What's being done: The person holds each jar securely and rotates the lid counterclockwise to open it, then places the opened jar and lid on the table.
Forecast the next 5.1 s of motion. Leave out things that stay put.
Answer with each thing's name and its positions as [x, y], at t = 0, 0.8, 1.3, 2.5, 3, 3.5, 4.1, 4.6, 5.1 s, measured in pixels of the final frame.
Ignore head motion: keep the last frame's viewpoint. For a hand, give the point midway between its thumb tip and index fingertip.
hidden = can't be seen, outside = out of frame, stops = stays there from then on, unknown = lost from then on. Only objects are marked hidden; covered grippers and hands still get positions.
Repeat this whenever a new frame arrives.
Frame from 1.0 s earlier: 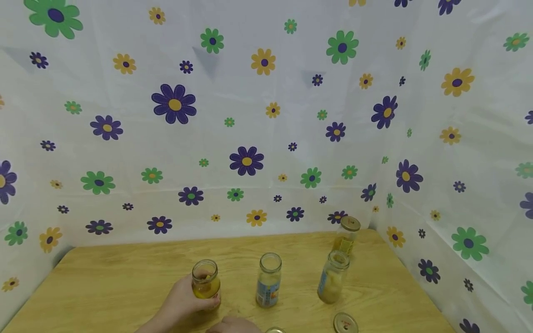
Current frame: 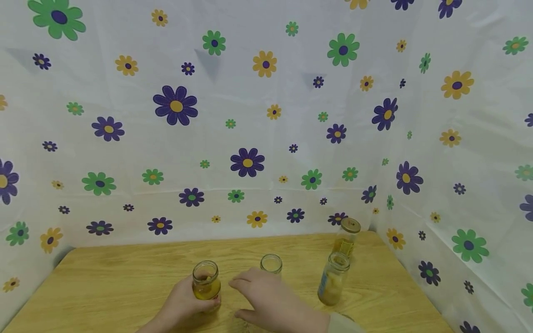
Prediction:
right hand: [226, 292] [268, 256] [286, 236] [341, 222] [341, 230] [332, 244] [329, 242] stops

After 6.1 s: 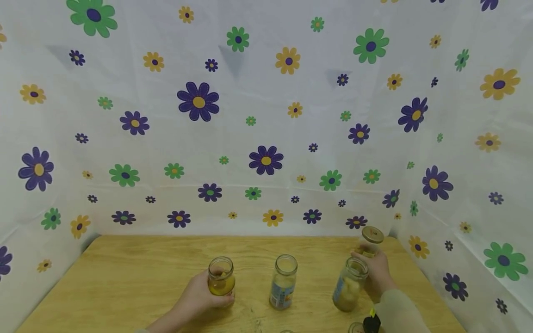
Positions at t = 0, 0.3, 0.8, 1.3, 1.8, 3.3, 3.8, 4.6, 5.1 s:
glass jar of pale fruit pieces: [366, 251] [365, 251] [363, 249] [366, 238] [362, 228] [332, 242] [321, 254] [303, 272] [296, 280]
gold metal lid with red logo: [372, 234] [371, 233] [367, 231] [370, 218] [364, 207] [334, 216] [322, 227] [302, 246] [295, 254]
left hand: [224, 280] [224, 280] [224, 280] [224, 280] [224, 280] [225, 279] [224, 279] [223, 275] [202, 277]
right hand: [341, 244] [341, 245] [342, 245] [344, 234] [337, 226] [306, 239] [294, 251] [279, 268] [272, 274]

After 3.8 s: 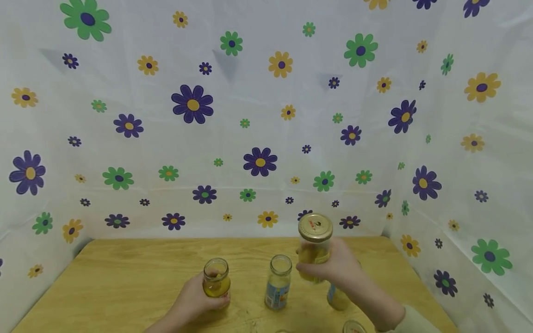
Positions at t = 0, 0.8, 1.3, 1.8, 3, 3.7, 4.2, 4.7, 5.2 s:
glass jar of pale fruit pieces: [314, 253] [296, 271] [290, 279] [287, 283] [280, 299] [281, 302] [282, 308] [281, 315] [277, 310]
gold metal lid with red logo: [316, 227] [296, 245] [289, 253] [286, 257] [278, 269] [280, 274] [282, 281] [282, 287] [282, 277]
left hand: [220, 281] [219, 277] [197, 279] [185, 246] [283, 258] [281, 268] [283, 276] [283, 280] [286, 273]
right hand: [288, 251] [273, 268] [266, 274] [263, 278] [255, 289] [256, 291] [257, 298] [255, 303] [253, 300]

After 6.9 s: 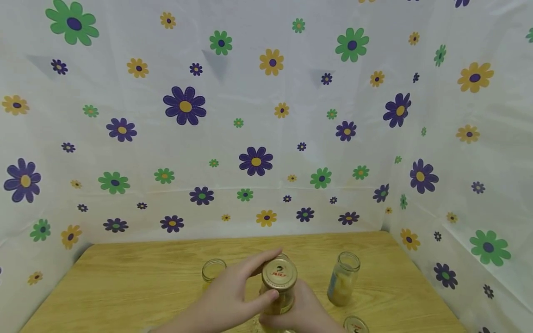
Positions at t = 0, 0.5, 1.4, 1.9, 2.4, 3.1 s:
gold metal lid with red logo: [279, 273] [277, 273] [269, 265] [250, 258] [209, 264] hidden
left hand: [275, 261] [275, 265] [265, 258] [245, 251] [207, 255] unknown

